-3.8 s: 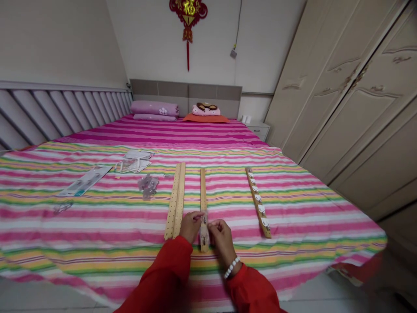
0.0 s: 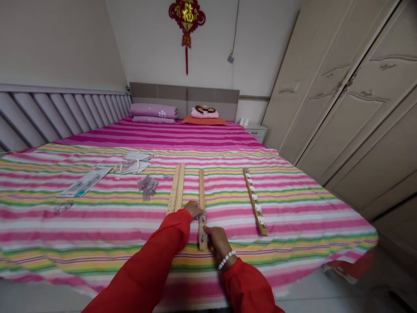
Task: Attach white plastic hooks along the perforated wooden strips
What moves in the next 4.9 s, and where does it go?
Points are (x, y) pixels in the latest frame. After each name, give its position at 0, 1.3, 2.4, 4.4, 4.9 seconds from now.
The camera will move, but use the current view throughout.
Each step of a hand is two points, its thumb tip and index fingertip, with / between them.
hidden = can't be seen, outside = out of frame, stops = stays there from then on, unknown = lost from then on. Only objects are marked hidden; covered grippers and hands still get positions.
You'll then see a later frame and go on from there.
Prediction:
left hand: (203, 212)/(200, 212) (203, 213)/(200, 212) (201, 213)/(199, 210) (203, 224)/(199, 211) unknown
right hand: (204, 226)/(209, 236) (202, 240)/(207, 243) (202, 208)/(210, 211) (201, 206)/(210, 213) (203, 210)/(208, 214)

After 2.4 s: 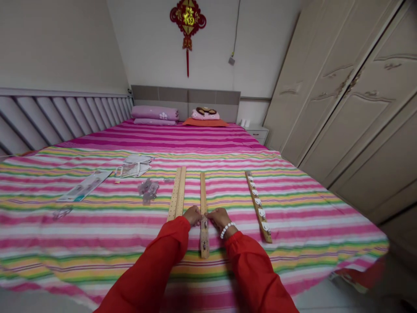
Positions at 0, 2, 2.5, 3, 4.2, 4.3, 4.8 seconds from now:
left hand: (203, 218)/(201, 215) (205, 230)/(200, 216) unknown
right hand: (203, 213)/(212, 216) (203, 211)/(212, 218) (205, 215)/(210, 220) (202, 216)/(209, 219) (209, 202)/(211, 217) stops

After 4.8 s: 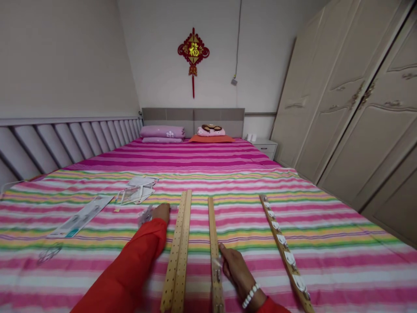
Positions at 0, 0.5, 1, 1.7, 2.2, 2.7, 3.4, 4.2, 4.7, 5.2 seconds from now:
clear adhesive hook: (173, 208) (183, 217) (214, 256) (217, 246) (216, 248) stops
left hand: (166, 210)/(170, 210) (180, 218)/(180, 220) (210, 256)/(210, 260) (210, 247)/(208, 245) (212, 246)/(208, 247) (212, 249)/(208, 247) (213, 250)/(208, 248) (213, 255)/(208, 248) (212, 254)/(208, 248) (193, 242)/(190, 240)
right hand: (221, 241)/(223, 261) (220, 242)/(225, 261) (220, 251)/(220, 252) (219, 236)/(220, 238) (216, 238)/(218, 241) (215, 239)/(219, 241) (208, 238)/(218, 238) (208, 238)/(219, 240) (214, 235)/(222, 242) unknown

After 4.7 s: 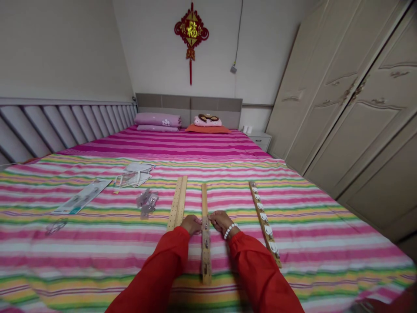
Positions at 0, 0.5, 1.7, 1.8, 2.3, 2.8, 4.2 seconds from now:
clear adhesive hook: hidden hidden (144, 208) (145, 207) (185, 206) (197, 212) (205, 207)
left hand: (203, 229)/(200, 223) (187, 218)/(185, 217) (149, 207)/(148, 207) (152, 206)/(150, 207) (185, 208)/(182, 208) (196, 212)/(195, 212) (202, 210)/(200, 210)

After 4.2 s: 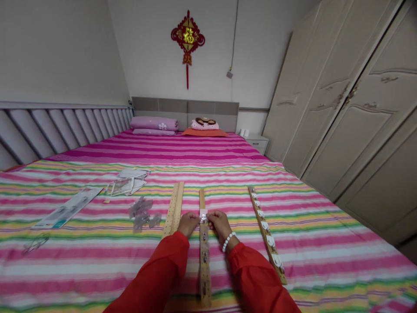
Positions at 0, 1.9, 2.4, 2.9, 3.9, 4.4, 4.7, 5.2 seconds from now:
wooden strip with clear hooks: (204, 240) (204, 240) (204, 240) (204, 240) (204, 243) (205, 252) (205, 259) (206, 254)
clear adhesive hook: (203, 217) (203, 220) (204, 221) (204, 221) (203, 223) (204, 240) stops
right hand: (206, 214)/(208, 216) (199, 215)/(207, 214) (198, 215)/(206, 214) (199, 212)/(208, 215) (205, 210)/(211, 223) (207, 221)/(211, 238) (208, 232)/(213, 252) (210, 231)/(213, 245)

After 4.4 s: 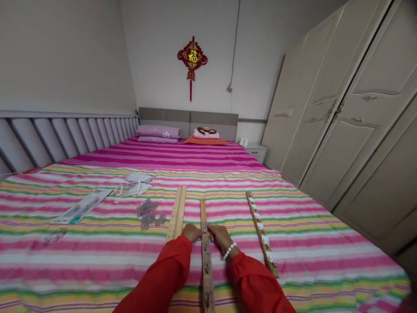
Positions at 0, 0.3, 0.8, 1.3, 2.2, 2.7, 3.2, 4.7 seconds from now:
clear adhesive hook: (162, 219) (162, 219) (164, 216) (167, 218) (173, 221) (206, 241) (209, 231) (204, 223)
right hand: (208, 221)/(212, 237) (209, 230)/(213, 248) (210, 229)/(213, 242) (212, 230)/(214, 242) (211, 230)/(209, 235) (211, 236)/(209, 235) (213, 223)/(213, 225) (206, 217)/(208, 220)

